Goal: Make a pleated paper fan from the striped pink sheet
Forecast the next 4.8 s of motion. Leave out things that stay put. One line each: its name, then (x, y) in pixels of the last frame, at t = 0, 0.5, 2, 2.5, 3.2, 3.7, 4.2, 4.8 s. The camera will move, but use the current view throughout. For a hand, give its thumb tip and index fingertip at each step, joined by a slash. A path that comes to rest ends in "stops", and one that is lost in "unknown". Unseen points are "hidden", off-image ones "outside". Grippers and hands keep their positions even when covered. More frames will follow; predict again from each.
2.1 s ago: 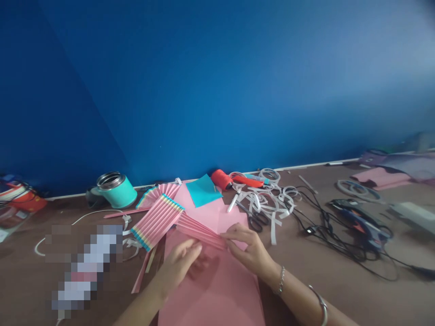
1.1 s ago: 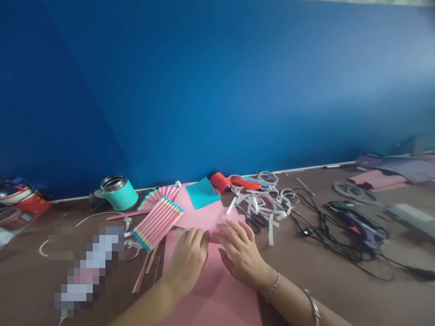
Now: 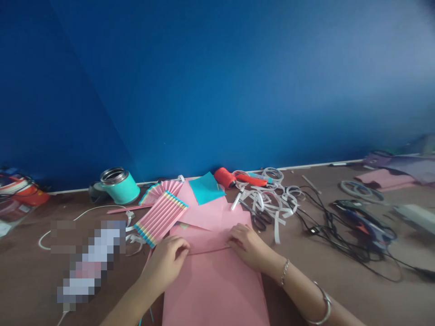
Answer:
pleated pink paper with striped edges: (208, 246) (208, 248) (208, 247) (208, 252) (207, 250) (207, 246) (207, 245) (203, 228)
left hand: (184, 249)/(190, 251) (184, 249)/(190, 252) (184, 249)/(190, 249) (182, 256)/(187, 260) (180, 249)/(182, 255) (180, 251)/(189, 241) (177, 255)/(192, 255) (204, 245)/(207, 241)
right hand: (230, 241)/(229, 246) (232, 244)/(230, 250) (231, 244)/(232, 250) (237, 256)/(234, 254) (233, 243)/(237, 250) (231, 245)/(230, 242) (233, 254)/(222, 252) (223, 244)/(217, 242)

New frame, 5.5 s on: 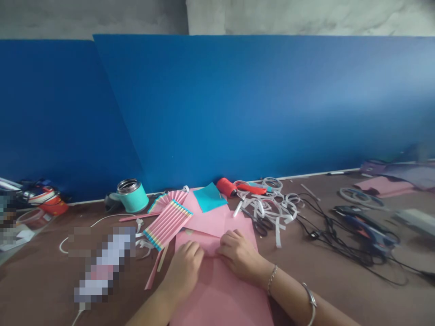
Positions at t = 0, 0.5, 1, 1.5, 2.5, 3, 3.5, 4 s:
pleated pink paper with striped edges: (210, 250) (209, 249) (209, 249) (209, 249) (209, 245) (207, 246) (197, 230) (202, 234)
left hand: (195, 257)/(202, 262) (191, 256)/(198, 257) (188, 251)/(195, 252) (188, 250)/(194, 252) (188, 247)/(198, 243) (182, 252)/(195, 258) (202, 247)/(205, 255) (192, 246)/(198, 236)
right hand: (221, 252)/(217, 256) (228, 249)/(225, 256) (227, 243)/(230, 253) (229, 245)/(229, 251) (228, 244)/(223, 239) (233, 252)/(226, 255) (222, 246)/(214, 246) (222, 258)/(208, 251)

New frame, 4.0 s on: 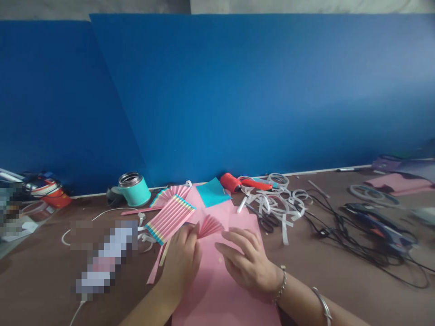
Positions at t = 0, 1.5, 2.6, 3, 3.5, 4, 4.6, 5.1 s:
pleated pink paper with striped edges: (206, 229) (211, 248) (210, 245) (210, 244) (211, 246) (210, 244) (205, 233) (193, 239)
left hand: (196, 240)/(202, 231) (185, 252)/(190, 261) (187, 247)/(193, 249) (187, 246)/(192, 249) (192, 253)/(210, 253) (178, 250)/(193, 257) (207, 248)/(207, 260) (203, 247)/(208, 231)
right hand: (228, 254)/(213, 246) (234, 246)/(230, 251) (233, 241)/(231, 247) (235, 242)/(232, 245) (228, 248)/(218, 251) (237, 247)/(231, 252) (233, 238)/(225, 236) (225, 263)/(212, 258)

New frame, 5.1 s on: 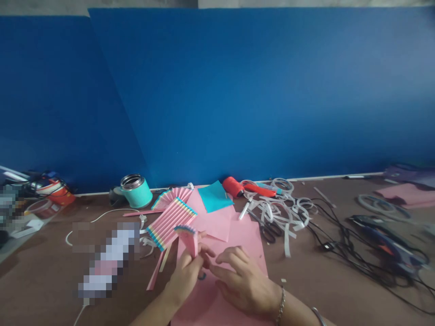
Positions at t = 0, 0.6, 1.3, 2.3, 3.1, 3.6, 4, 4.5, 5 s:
pleated pink paper with striped edges: (193, 248) (215, 255) (215, 259) (214, 255) (215, 251) (216, 256) stops
left hand: (203, 256)/(209, 239) (200, 266)/(209, 257) (193, 262)/(197, 272) (190, 255)/(198, 260) (198, 267)/(207, 255) (205, 260)/(210, 263) (207, 260)/(212, 267) (200, 252)/(208, 256) (208, 257)/(214, 260)
right hand: (224, 276)/(211, 271) (226, 255)/(224, 260) (236, 259)/(233, 264) (237, 252)/(238, 259) (234, 251)/(234, 258) (226, 264)/(221, 252) (226, 256)/(227, 263) (234, 249)/(232, 254) (224, 263)/(217, 246)

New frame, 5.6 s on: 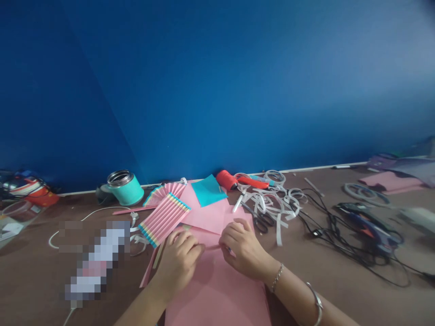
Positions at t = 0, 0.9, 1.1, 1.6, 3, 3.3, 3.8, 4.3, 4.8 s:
pleated pink paper with striped edges: (211, 247) (212, 249) (210, 251) (211, 249) (218, 234) (219, 233) (237, 206) (218, 226) (221, 233)
pleated pink paper with striped edges: (164, 220) (164, 220) (164, 220) (164, 220) (165, 217) (166, 212) (184, 213) (203, 232) (200, 234)
left hand: (198, 249)/(205, 251) (209, 252)/(210, 251) (209, 256)/(205, 233) (199, 247)/(201, 252) (176, 227)/(155, 200) (172, 222)/(161, 199) (183, 214)/(181, 208) (208, 232)/(203, 217) (202, 232)/(204, 221)
right hand: (226, 243)/(221, 246) (218, 250)/(218, 257) (222, 245)/(221, 252) (223, 244)/(221, 250) (229, 233)/(229, 241) (229, 233)/(229, 240) (234, 213)/(235, 221) (206, 229)/(213, 226) (222, 228)/(216, 224)

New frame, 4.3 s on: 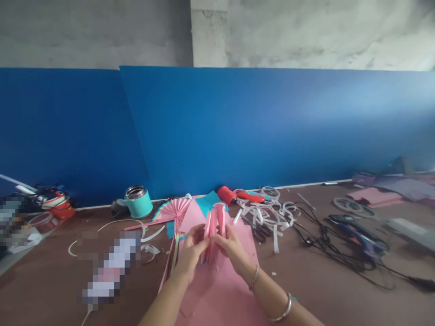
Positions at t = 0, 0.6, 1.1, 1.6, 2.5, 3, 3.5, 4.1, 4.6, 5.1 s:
pleated pink paper with striped edges: (220, 231) (223, 236) (222, 250) (219, 243) (223, 233) (226, 229) (216, 239) (221, 238) (222, 231) (223, 231)
pleated pink paper with striped edges: (208, 235) (206, 236) (211, 241) (212, 243) (213, 244) (201, 236) (201, 236) (198, 235) (200, 236) (197, 235)
left hand: (212, 235)/(207, 224) (207, 234)/(208, 227) (211, 239)/(211, 239) unknown
right hand: (210, 233)/(215, 232) (223, 230)/(218, 229) (221, 243)/(213, 238) (214, 241)/(217, 240) unknown

